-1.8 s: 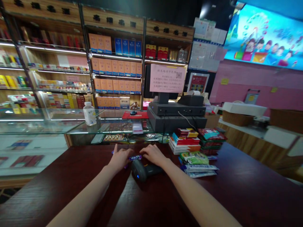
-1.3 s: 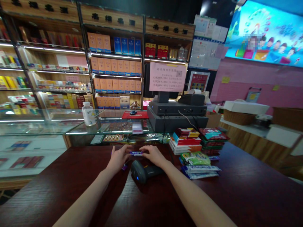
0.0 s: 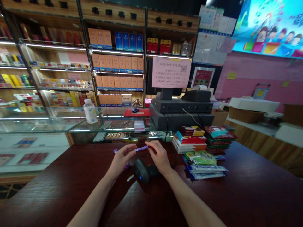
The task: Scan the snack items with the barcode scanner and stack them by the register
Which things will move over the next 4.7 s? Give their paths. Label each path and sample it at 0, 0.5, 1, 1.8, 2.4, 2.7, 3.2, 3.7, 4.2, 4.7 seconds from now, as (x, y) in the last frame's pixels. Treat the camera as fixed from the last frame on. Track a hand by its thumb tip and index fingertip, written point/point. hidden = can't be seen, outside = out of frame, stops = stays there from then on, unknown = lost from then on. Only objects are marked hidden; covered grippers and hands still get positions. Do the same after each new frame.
black handheld barcode scanner: (147, 172) (147, 172) (147, 172) (145, 165) (146, 166) (146, 165) (144, 163) stops
small purple candy pack: (142, 148) (141, 149) (130, 145) (130, 144) (131, 145) (131, 144) (133, 145) (141, 145) (153, 140) (179, 140)
left hand: (136, 152)/(136, 146) (136, 152)/(136, 149) (125, 148)/(124, 144) (124, 148)/(121, 141) (126, 149)/(122, 142) (126, 148)/(122, 142) (128, 147)/(125, 143) (135, 146)/(133, 143) (145, 141)/(143, 140) (171, 148)/(171, 139)
right hand: (150, 148)/(144, 143) (151, 148)/(145, 144) (149, 168)/(144, 150) (149, 174)/(144, 154) (150, 176)/(145, 153) (150, 174)/(145, 153) (148, 171)/(143, 155) (152, 154)/(147, 144) (163, 148)/(158, 139) (191, 145)/(185, 136)

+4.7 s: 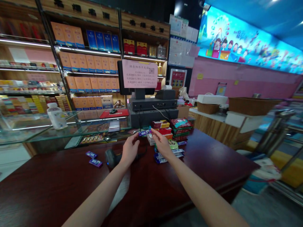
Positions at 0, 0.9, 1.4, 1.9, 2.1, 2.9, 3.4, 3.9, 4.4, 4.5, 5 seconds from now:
small purple candy pack: (144, 132) (180, 134) (184, 138) (185, 140) (185, 140) (181, 142) stops
left hand: (138, 141)/(139, 133) (174, 137)/(174, 132) (180, 139)/(179, 137) (182, 142)/(180, 140) (182, 141)/(180, 140) (173, 138)/(174, 134) (143, 138)/(146, 134) (101, 144)/(107, 138) (79, 156)/(91, 148) (79, 156)/(92, 149) (84, 156)/(89, 151)
right hand: (153, 136)/(150, 129) (188, 134)/(184, 130) (189, 136)/(185, 134) (188, 139)/(184, 136) (188, 140)/(184, 136) (186, 136)/(181, 133) (158, 134)/(153, 132) (127, 139)/(123, 138) (113, 143)/(109, 143) (113, 143)/(109, 143) (116, 142)/(112, 142)

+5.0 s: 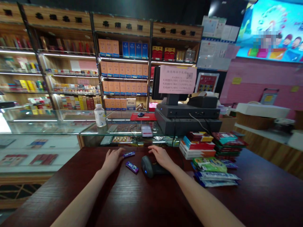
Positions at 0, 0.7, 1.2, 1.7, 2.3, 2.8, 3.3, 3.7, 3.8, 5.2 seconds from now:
black handheld barcode scanner: (152, 168) (152, 168) (152, 168) (152, 168) (153, 168) (151, 162) (149, 162) (151, 164) (152, 166) (154, 166)
small purple candy pack: (129, 154) (149, 149) (150, 151) (150, 153) (133, 145) (130, 146) (131, 146) (131, 146) (131, 146) (147, 149)
left hand: (122, 157)/(125, 152) (142, 151)/(144, 146) (144, 152)/(145, 150) (145, 156)/(146, 154) (126, 149)/(128, 148) (124, 150)/(125, 148) (125, 150)/(126, 148) (124, 150)/(126, 148) (125, 150)/(126, 148) (141, 152)/(143, 150)
right hand: (153, 149)/(148, 148) (160, 151)/(157, 144) (159, 151)/(156, 148) (159, 152)/(155, 149) (159, 178)/(152, 159) (158, 169)/(150, 153) (156, 170)/(150, 152) (157, 171)/(150, 154) (158, 172)/(151, 156) (155, 154)/(152, 147)

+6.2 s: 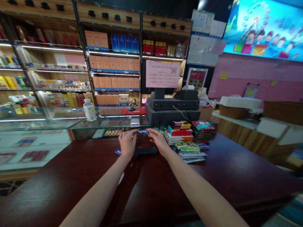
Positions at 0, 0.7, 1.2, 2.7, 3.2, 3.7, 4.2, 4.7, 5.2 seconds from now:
small purple candy pack: (143, 132) (173, 133) (189, 136) (206, 146) (203, 146) stops
left hand: (136, 134)/(138, 131) (166, 139)/(170, 134) (185, 141)/(189, 136) (212, 154)/(210, 137) (175, 142)/(176, 132) (152, 139)/(151, 130) (124, 138)/(124, 131) (111, 148)/(114, 143) (111, 153)/(117, 145)
right hand: (150, 134)/(148, 129) (179, 134)/(176, 129) (197, 135)/(192, 132) (215, 153)/(209, 146) (208, 151)/(205, 149) (210, 150)/(205, 146) (194, 138)/(187, 136) (150, 139)/(144, 139) (123, 150)/(118, 147)

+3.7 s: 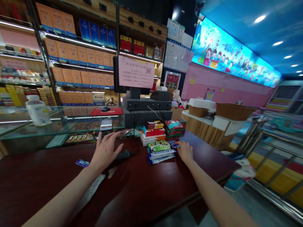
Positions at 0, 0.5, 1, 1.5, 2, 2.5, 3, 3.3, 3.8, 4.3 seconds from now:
black handheld barcode scanner: (120, 156) (120, 156) (120, 156) (120, 156) (120, 156) (120, 156) (120, 156) (120, 156) (120, 156) (104, 158)
small purple candy pack: (83, 163) (83, 163) (83, 163) (83, 163) (78, 164) (85, 149) (95, 152) (98, 151) (83, 148) (78, 148)
left hand: (121, 144)/(121, 133) (85, 146)/(87, 137) (68, 161)/(73, 153) (68, 167)/(78, 154) (70, 165)/(77, 155) (70, 156)/(71, 149) (86, 157)/(83, 147) (86, 156)/(88, 152) (70, 153)/(72, 151) (65, 153)/(67, 150)
right hand: (179, 147)/(175, 144) (166, 138)/(160, 136) (121, 143)/(114, 144) (84, 161)/(78, 158) (82, 165)/(79, 162) (95, 149)/(91, 140) (105, 151)/(100, 144) (107, 149)/(101, 144) (111, 156)/(109, 142) (110, 162)/(105, 149)

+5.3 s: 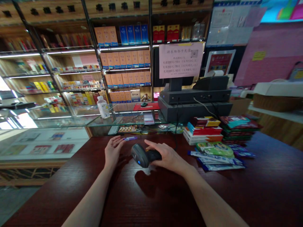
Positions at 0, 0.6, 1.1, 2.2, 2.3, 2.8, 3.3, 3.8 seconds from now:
small purple candy pack: (130, 139) (130, 138) (133, 139) (145, 133) (146, 132) (158, 132) (188, 138) (216, 142)
left hand: (125, 141)/(120, 137) (124, 140)/(120, 137) (126, 140)/(124, 139) (140, 141)/(138, 132) (141, 141)/(139, 131) (156, 142)/(150, 131) (183, 149)/(178, 137) (212, 155)/(210, 140)
right hand: (151, 162)/(145, 140) (151, 165)/(143, 147) (146, 166)/(143, 147) (154, 144)/(151, 133) (155, 141)/(151, 132) (166, 135)/(163, 129) (198, 138)/(191, 132) (228, 141)/(218, 135)

